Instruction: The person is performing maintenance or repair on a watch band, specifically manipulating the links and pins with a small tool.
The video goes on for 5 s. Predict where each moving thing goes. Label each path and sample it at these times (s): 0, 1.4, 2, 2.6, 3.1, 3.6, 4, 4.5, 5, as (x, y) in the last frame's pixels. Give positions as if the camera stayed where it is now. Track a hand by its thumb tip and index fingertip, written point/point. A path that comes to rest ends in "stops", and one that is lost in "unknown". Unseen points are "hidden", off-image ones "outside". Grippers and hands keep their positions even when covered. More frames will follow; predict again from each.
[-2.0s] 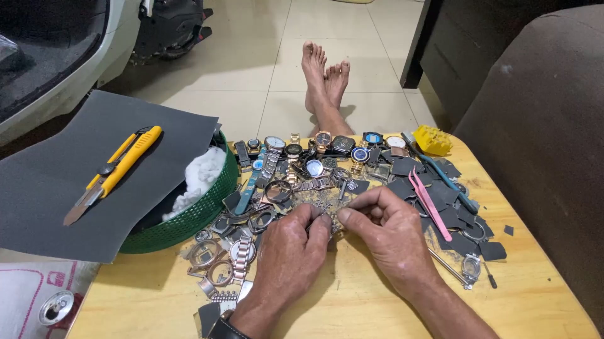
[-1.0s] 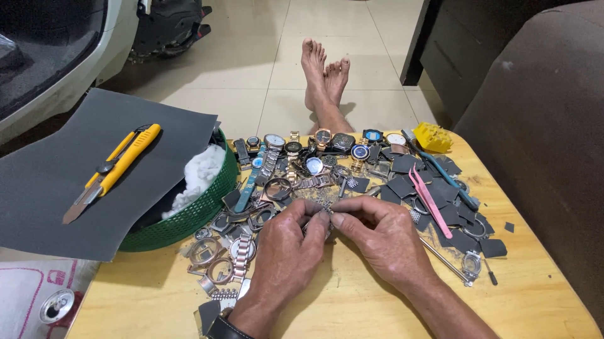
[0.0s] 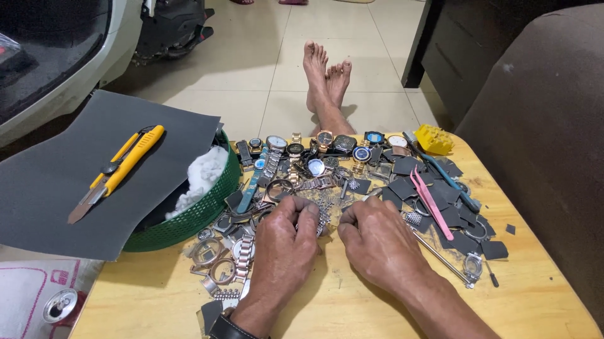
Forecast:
right hand: (345, 228)/(347, 234) (343, 228)/(347, 207) (343, 229)/(350, 204) (335, 223)/(329, 225) (345, 225)/(337, 210) (340, 233)/(336, 224) stops

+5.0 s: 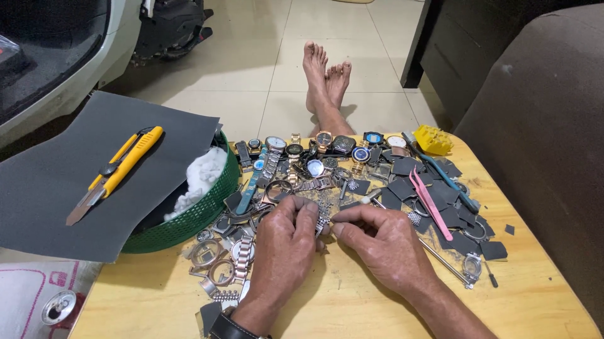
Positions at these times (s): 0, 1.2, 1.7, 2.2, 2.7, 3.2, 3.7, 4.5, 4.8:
left hand: (315, 210)/(321, 216) (318, 211)/(321, 217) (316, 211)/(321, 216) (317, 212)/(322, 218) (316, 210)/(321, 219) (323, 215)/(327, 227) (323, 214)/(326, 225) (315, 209)/(321, 217) (317, 210)/(321, 216)
right hand: (337, 235)/(335, 227) (338, 235)/(334, 228) (339, 233)/(335, 225) (337, 235)/(333, 228) (343, 228)/(337, 221) (339, 224)/(335, 214) (340, 225)/(337, 213) (338, 233)/(333, 226) (337, 233)/(333, 228)

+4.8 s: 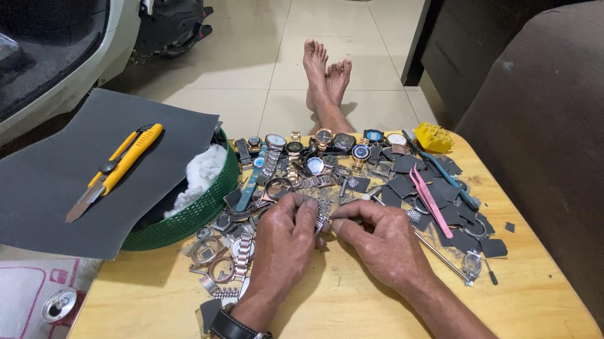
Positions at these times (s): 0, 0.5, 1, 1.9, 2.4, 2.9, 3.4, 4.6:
left hand: (316, 207)/(320, 214) (315, 206)/(320, 215) (315, 209)/(321, 216) (314, 207)/(322, 221) (321, 211)/(326, 224) (335, 237)/(339, 224) (333, 227)/(336, 226) (334, 232)/(330, 233)
right hand: (336, 231)/(332, 225) (336, 230)/(332, 224) (336, 232)/(333, 221) (338, 230)/(336, 216) (337, 231)/(329, 213) (343, 228)/(329, 219) (366, 204)/(367, 206) (392, 203)/(396, 204)

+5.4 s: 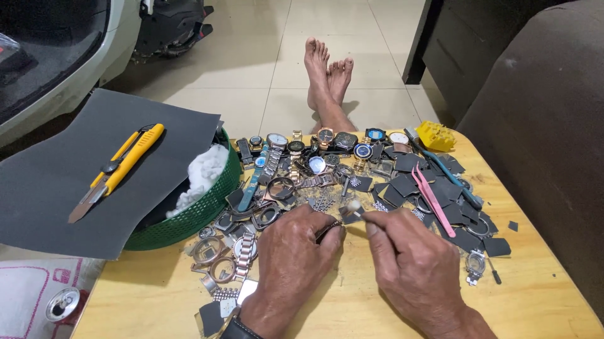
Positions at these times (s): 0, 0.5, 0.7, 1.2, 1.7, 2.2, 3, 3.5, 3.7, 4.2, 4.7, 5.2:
silver metal link watch band: (327, 228) (327, 229) (327, 229) (327, 230) (327, 230) (328, 230) (327, 230) (327, 228) (315, 205) (303, 211) (297, 199) (329, 213)
small metal-handled watchmaker hammer: (401, 249) (397, 249) (397, 249) (399, 245) (397, 249) (397, 248) (394, 249) (401, 242) (412, 240) (419, 243) stops
left hand: (336, 232)/(333, 233) (334, 232)/(332, 237) (334, 233)/(331, 235) (335, 235)/(332, 233) (335, 234)/(332, 237) (335, 234)/(332, 236) (335, 234)/(330, 237) (336, 232)/(331, 238) (319, 209)/(319, 215) (290, 203)/(295, 182) (296, 207)/(282, 176) (328, 218)/(334, 213)
right hand: (375, 228)/(368, 221) (370, 232)/(362, 223) (369, 231)/(362, 222) (372, 228)/(368, 216) (368, 234)/(363, 222) (368, 231)/(364, 219) (366, 232)/(363, 223) (375, 226)/(370, 217) (386, 216)/(383, 204) (373, 220)/(369, 212) (353, 219)/(357, 210) (340, 219)/(339, 214)

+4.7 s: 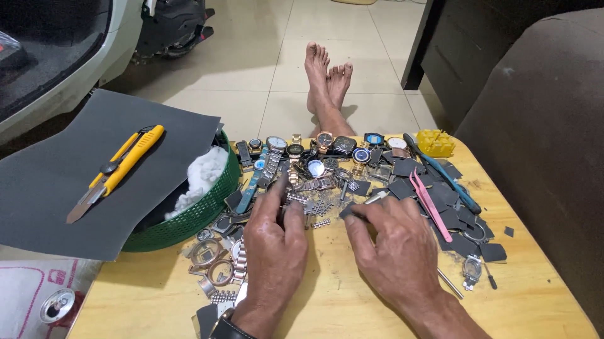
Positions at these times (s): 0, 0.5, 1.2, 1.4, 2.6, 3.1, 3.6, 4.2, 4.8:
silver metal link watch band: (296, 201) (328, 215) (289, 205) (298, 209) (318, 217) (327, 219) stops
short silver band link segment: (321, 223) (321, 223) (321, 223) (318, 223) (330, 206) (329, 210) (329, 209) (331, 205) (328, 209)
left hand: (296, 208)/(282, 178) (328, 220)/(333, 214) (278, 200)/(285, 204) (288, 202)/(292, 201) (308, 212)/(315, 217) (317, 218)/(322, 225) stops
right hand: (352, 221)/(356, 212) (339, 221)/(338, 216) (337, 215)/(335, 207) (326, 224)/(326, 217) (333, 223)/(335, 227) (339, 219)/(329, 208) (333, 222)/(325, 199) (338, 217)/(343, 207) (335, 221)/(331, 207)

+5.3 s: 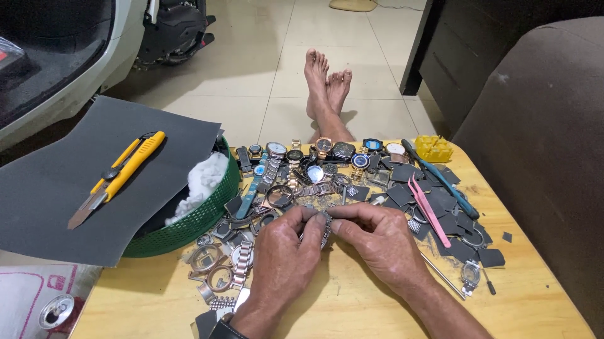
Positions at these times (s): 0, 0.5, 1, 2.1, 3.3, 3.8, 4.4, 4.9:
silver metal link watch band: (326, 229) (307, 218) (299, 218) (301, 222) (315, 220) (321, 223) (314, 224) (315, 221)
left hand: (320, 222)/(325, 227) (296, 212)/(302, 217) (288, 207)/(292, 207) (290, 206)/(294, 207) (306, 214)/(312, 220) (315, 217)/(319, 224) (306, 213)/(310, 216) (304, 213)/(310, 216)
right hand: (335, 230)/(329, 216) (340, 217)/(334, 204) (329, 225)/(314, 232) (333, 212)/(330, 212) (332, 220)/(325, 208) (332, 217)/(325, 208) (336, 217)/(328, 214) (332, 225)/(324, 222)

